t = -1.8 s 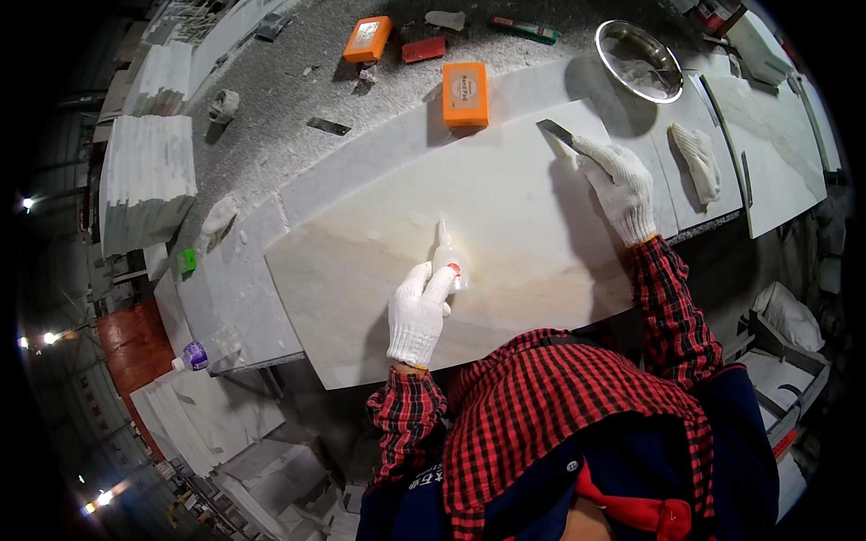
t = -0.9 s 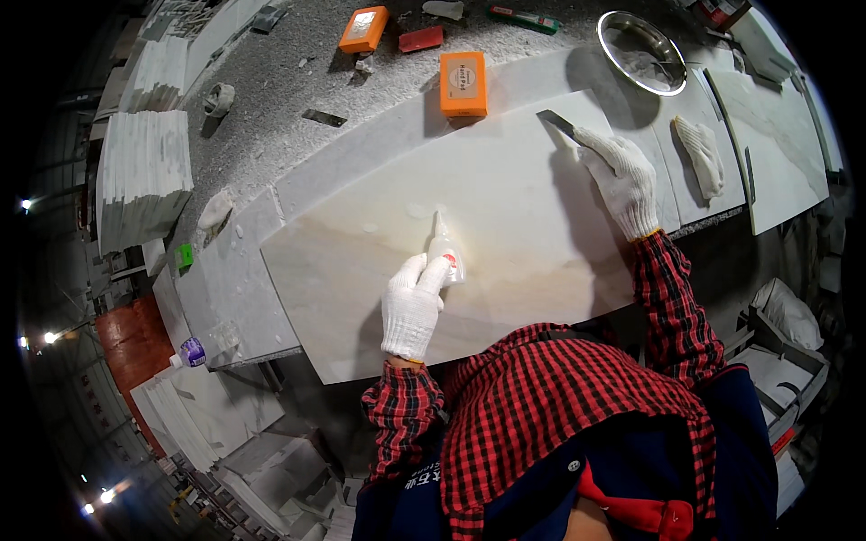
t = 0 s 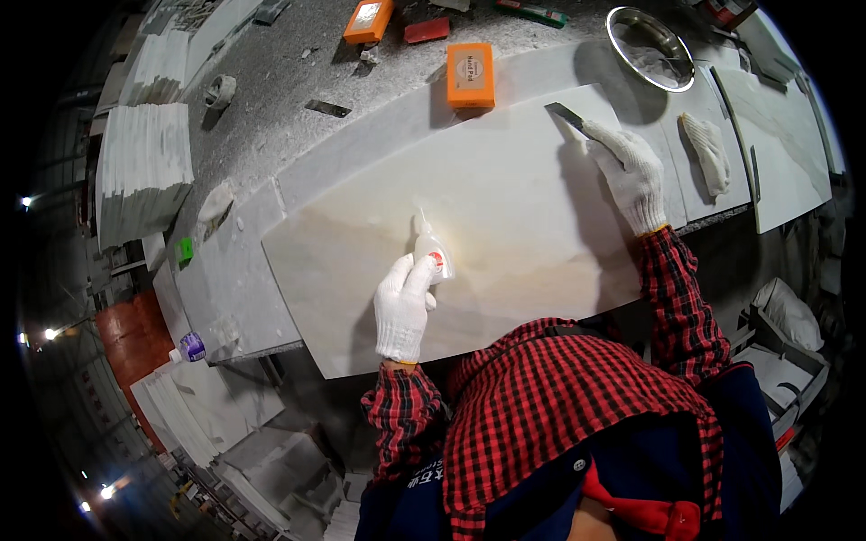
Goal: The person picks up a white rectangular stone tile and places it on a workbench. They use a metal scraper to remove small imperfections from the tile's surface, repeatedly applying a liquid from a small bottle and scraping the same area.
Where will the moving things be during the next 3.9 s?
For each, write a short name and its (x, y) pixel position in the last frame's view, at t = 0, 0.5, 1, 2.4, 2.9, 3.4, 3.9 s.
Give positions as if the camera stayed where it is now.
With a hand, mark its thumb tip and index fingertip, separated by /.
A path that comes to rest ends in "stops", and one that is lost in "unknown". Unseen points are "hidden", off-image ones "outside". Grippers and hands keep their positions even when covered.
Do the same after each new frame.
small white squeeze bottle with red label: (432, 250) (428, 248) (426, 246) (389, 260) (385, 260) (383, 261) (295, 169)
left hand: (425, 259)/(433, 261) (420, 254)/(427, 256) (417, 253)/(425, 255) (379, 267)/(389, 269) (377, 266)/(387, 271) (374, 269)/(385, 276) (300, 176)/(299, 169)

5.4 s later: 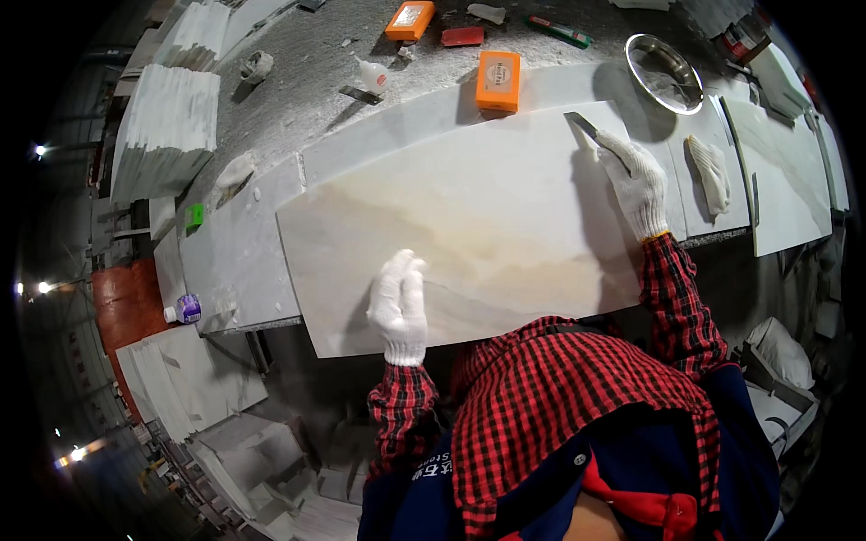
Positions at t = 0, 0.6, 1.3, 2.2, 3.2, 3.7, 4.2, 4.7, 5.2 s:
flat metal scraper blade: (585, 126) (586, 126) (587, 125) (583, 125) (673, 99) (654, 95) (624, 109) (493, 181) (553, 127)
left hand: (412, 272)/(405, 254) (387, 264)/(358, 238) (352, 291)/(336, 264) (285, 344)/(265, 354) (338, 275)/(318, 265) (337, 275)/(319, 265) (341, 274)/(321, 263) (344, 272)/(323, 262) (451, 248)/(433, 216)
right hand: (606, 153)/(605, 136) (602, 150)/(604, 134) (605, 145)/(605, 126) (601, 143)/(603, 127) (689, 112)/(684, 101) (667, 101)/(661, 91) (650, 128)/(640, 117) (526, 190)/(513, 169) (578, 150)/(573, 130)

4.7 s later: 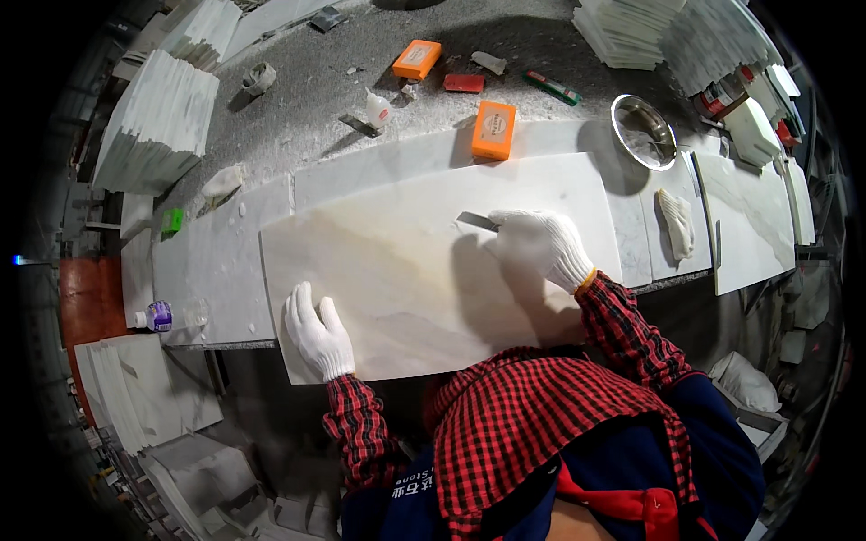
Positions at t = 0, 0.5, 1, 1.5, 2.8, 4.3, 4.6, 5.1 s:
flat metal scraper blade: (480, 222) (539, 175) (536, 175) (535, 175) (535, 175) (533, 176) (536, 176) (456, 285)
left hand: (324, 300)/(304, 288) (438, 283)/(425, 251) (509, 280)/(485, 232) (505, 286)/(495, 236) (472, 261)/(457, 214) (425, 235)/(389, 201) (378, 256)/(338, 231) (448, 270)/(450, 271)
right hand: (510, 233)/(500, 212) (560, 197)/(557, 179) (557, 199)/(555, 181) (557, 198)/(555, 181) (557, 197)/(555, 178) (555, 197)/(552, 178) (554, 198)/(554, 177) (473, 299)/(465, 274)

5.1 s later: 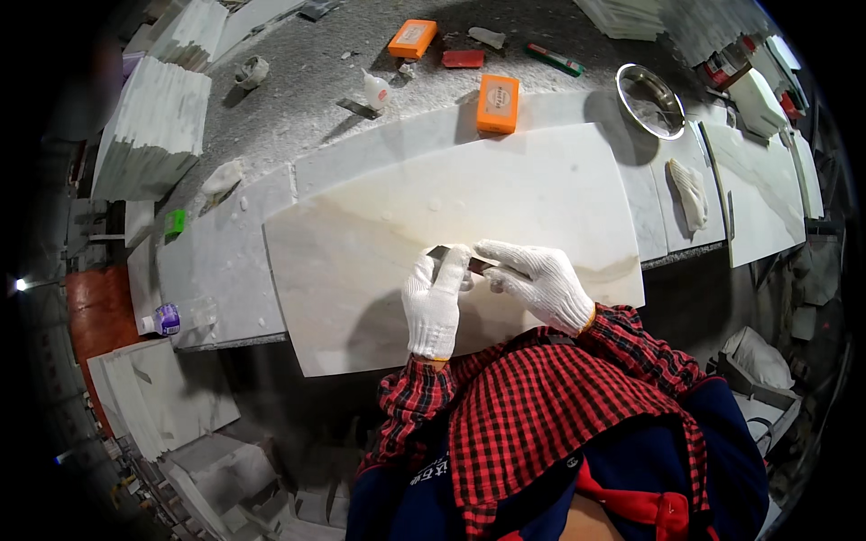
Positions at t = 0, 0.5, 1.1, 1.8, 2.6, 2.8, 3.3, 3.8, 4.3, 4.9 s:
flat metal scraper blade: (470, 262) (493, 206) (482, 199) (480, 199) (529, 177) (556, 199) (502, 201) (438, 193) (445, 193) (536, 190)
left hand: (461, 247)/(462, 248) (384, 255)/(376, 243) (377, 242)/(359, 215) (377, 242)/(359, 217) (374, 237)/(353, 213) (411, 245)/(397, 216) (388, 240)/(355, 209) (364, 249)/(339, 221) (360, 248)/(334, 220) (449, 255)/(420, 220)
right hand: (488, 276)/(479, 251) (506, 221)/(507, 215) (495, 220)/(489, 189) (489, 214)/(481, 186) (533, 195)/(530, 173) (561, 214)/(561, 190) (514, 217)/(508, 190) (459, 208)/(450, 191) (465, 203)/(451, 181) (540, 208)/(536, 180)

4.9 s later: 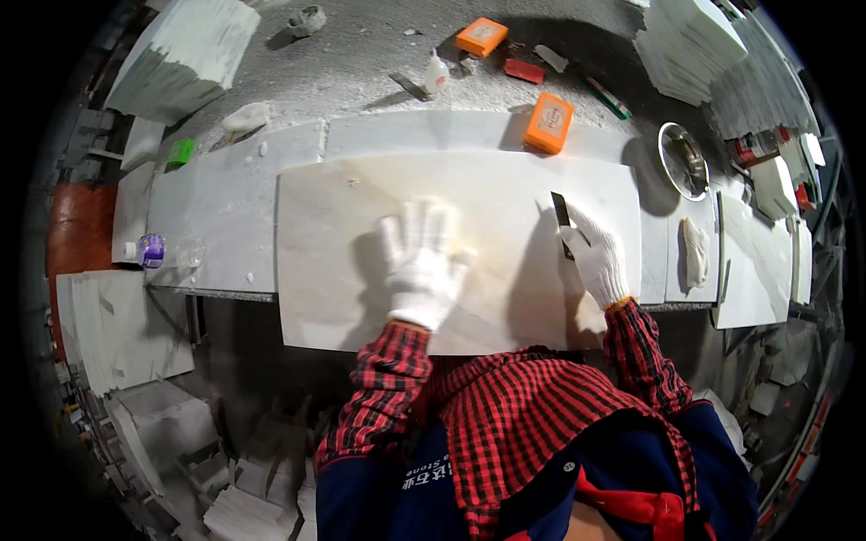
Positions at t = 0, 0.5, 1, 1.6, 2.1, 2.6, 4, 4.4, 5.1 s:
flat metal scraper blade: (562, 214) (445, 192) (421, 188) (466, 176) (533, 167) (535, 167) (534, 167) (543, 160) hidden
left hand: (464, 254)/(444, 213) (362, 260)/(334, 229) (366, 256)/(337, 227) (361, 253)/(331, 227) (472, 249)/(462, 212) (439, 225)/(417, 186) (285, 208)/(265, 213) (344, 161)/(319, 144) (317, 264)/(300, 267)
right hand: (562, 231)/(563, 204) (460, 204)/(445, 184) (437, 200)/(431, 192) (474, 192)/(467, 169) (538, 186)/(540, 161) (541, 183)/(543, 159) (543, 181)/(545, 159) (551, 177)/(548, 155) (446, 157)/(440, 130)

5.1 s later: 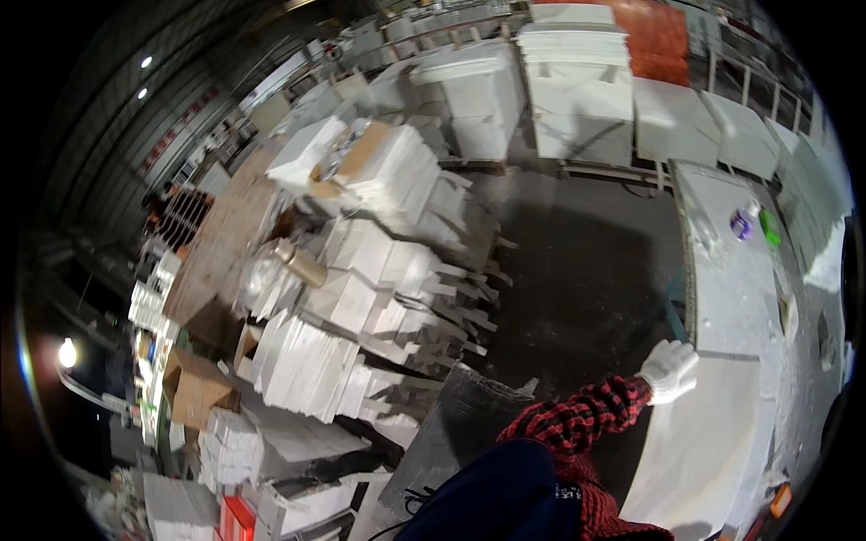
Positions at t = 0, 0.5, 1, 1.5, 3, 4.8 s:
flat metal scraper blade: hidden hidden hidden (623, 509) outside outside
left hand: (688, 382)/(688, 365) (681, 375)/(680, 375) (665, 490)/(666, 490) (642, 503)/(640, 500) (679, 472)/(713, 456) (680, 340)/(683, 323)
right hand: (723, 493)/(739, 487) (720, 476)/(734, 464) (662, 514)/(684, 497) (604, 517)/(619, 507) outside unknown

